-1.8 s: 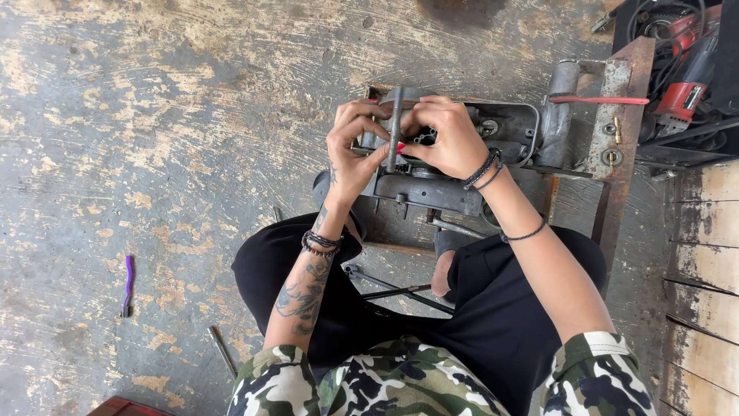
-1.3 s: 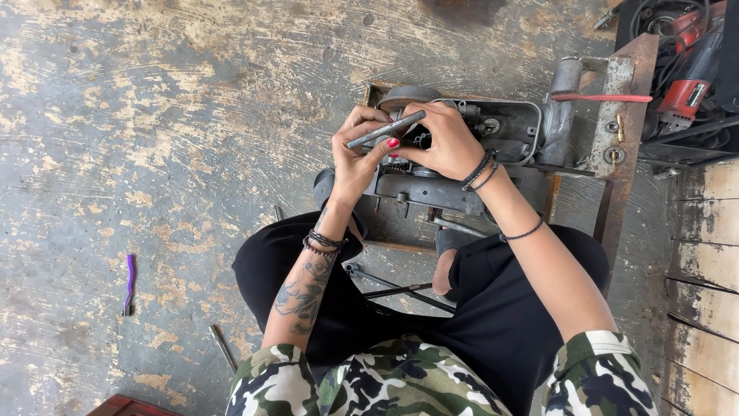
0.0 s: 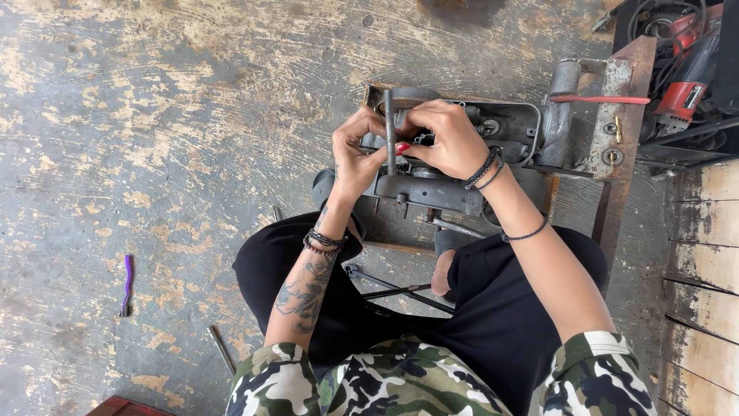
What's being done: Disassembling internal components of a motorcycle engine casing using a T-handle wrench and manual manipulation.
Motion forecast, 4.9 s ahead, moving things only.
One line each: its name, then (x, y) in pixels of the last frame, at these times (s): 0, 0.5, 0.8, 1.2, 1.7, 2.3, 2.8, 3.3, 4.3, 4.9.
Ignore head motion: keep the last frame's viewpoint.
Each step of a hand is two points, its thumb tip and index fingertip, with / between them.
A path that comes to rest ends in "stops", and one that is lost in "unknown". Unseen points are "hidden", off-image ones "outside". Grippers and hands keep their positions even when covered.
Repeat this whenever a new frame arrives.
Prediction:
left hand: (408, 143)/(394, 138) (399, 145)/(399, 133) (401, 144)/(389, 144) (409, 148)/(412, 134) (409, 141)/(380, 150) (415, 149)/(396, 147) (415, 148)/(395, 143) (410, 143)/(394, 149) stops
right hand: (391, 147)/(405, 137) (419, 127)/(410, 114) (382, 135)/(376, 118) (407, 106)/(411, 103) (388, 134)/(390, 116) (408, 112)/(400, 83) (385, 153)/(391, 136) stops

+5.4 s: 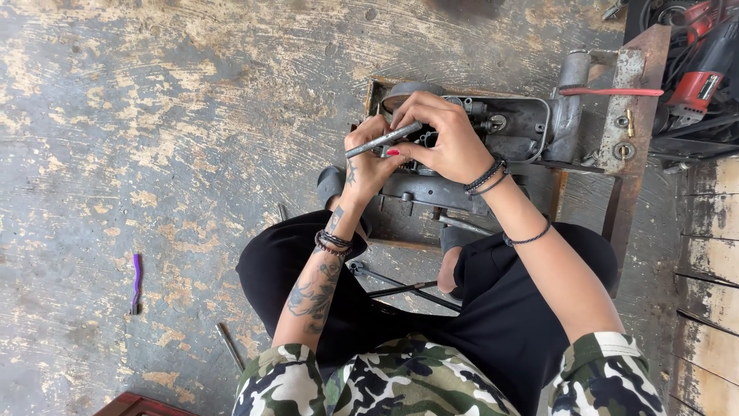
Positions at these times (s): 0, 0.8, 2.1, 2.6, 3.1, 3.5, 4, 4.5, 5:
left hand: (413, 145)/(389, 148) (421, 148)/(397, 152) (416, 147)/(393, 147) (418, 145)/(403, 142) stops
right hand: (388, 151)/(399, 135) (393, 153)/(396, 133) (393, 147)/(399, 136) (401, 137)/(406, 133) (396, 145)/(399, 137) (391, 152)/(400, 134) (391, 149)/(402, 132) (390, 149)/(397, 128) (389, 142)/(394, 128)

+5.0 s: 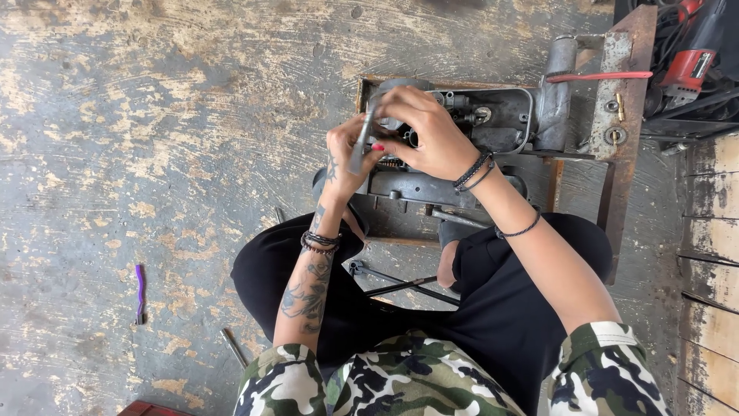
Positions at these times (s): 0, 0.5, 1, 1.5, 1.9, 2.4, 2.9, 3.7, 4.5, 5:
left hand: (402, 145)/(386, 142) (396, 147)/(389, 143) (398, 144)/(381, 150) (397, 145)/(380, 145) (407, 144)/(376, 145) (401, 149)/(380, 153) (401, 150)/(396, 143) (397, 149)/(384, 145) (397, 143)/(384, 125) (392, 145)/(391, 131)
right hand: (371, 142)/(376, 127) (366, 154)/(377, 135) (376, 133)/(382, 126) (378, 138)/(377, 132) (379, 159)/(382, 128) (374, 157)/(383, 137) (369, 161)/(374, 128) (378, 152)/(370, 145) (370, 154)/(376, 126) (376, 145)/(374, 117)

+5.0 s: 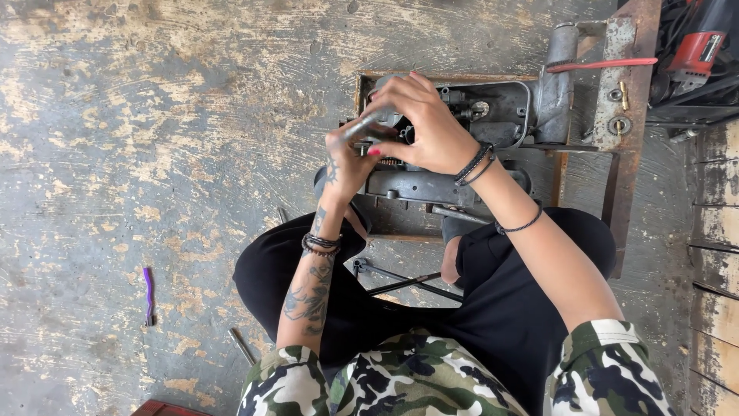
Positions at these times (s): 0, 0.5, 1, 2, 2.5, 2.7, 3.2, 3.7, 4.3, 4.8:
metal T-handle socket wrench: (368, 125) (369, 118) (368, 148) (301, 127) (273, 133) (261, 135) (247, 138) (256, 133) (283, 134) (330, 124)
steel sleeve nut: hidden hidden hidden hidden hidden hidden hidden (392, 138) (596, 155) (719, 202)
left hand: (389, 143)/(387, 129) (389, 138)/(374, 151) (394, 153)/(399, 111) (293, 115)/(307, 118) (266, 118)/(279, 119) (255, 121)/(266, 123) (240, 124)/(251, 124) (247, 117)/(259, 118) (273, 114)/(281, 118) (312, 108)/(329, 109)
right hand: (371, 144)/(368, 116) (372, 140)/(374, 75) (381, 136)/(391, 51) (401, 156)/(399, 142) (409, 149)/(408, 140) (414, 144)/(412, 137) (417, 150)/(418, 138) (402, 143)/(389, 129) (607, 175)/(607, 140) (710, 209)/(722, 196)

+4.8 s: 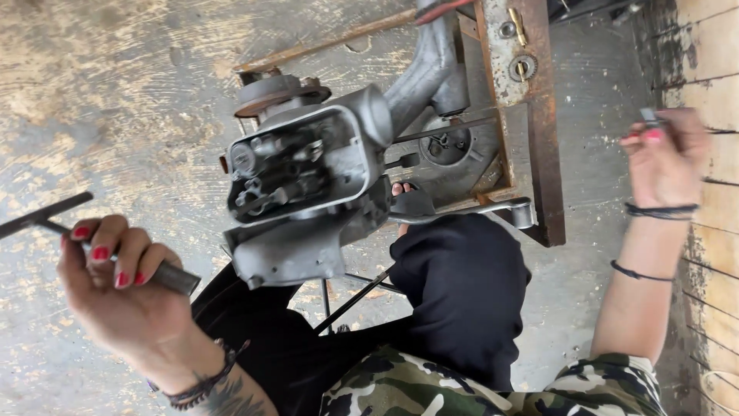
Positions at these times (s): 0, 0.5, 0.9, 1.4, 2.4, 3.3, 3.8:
metal T-handle socket wrench: (106, 250) (157, 228) (120, 217) (104, 252) (17, 323) (1, 332) (31, 309)
steel sleeve nut: (652, 120) (586, 137) (508, 157) (380, 189) (45, 304) (27, 308) (58, 289)
left hand: (69, 243)/(85, 240) (121, 212)/(131, 204) (91, 230)/(112, 206) (130, 261)/(172, 216) (38, 332)/(65, 292) (21, 333)/(46, 294) (57, 309)/(67, 279)
right hand: (644, 132)/(655, 113) (456, 158)/(463, 157) (549, 124)/(562, 134) (385, 223)/(381, 202) (253, 203)/(229, 201) (238, 176)/(259, 196) (192, 205)/(181, 195)

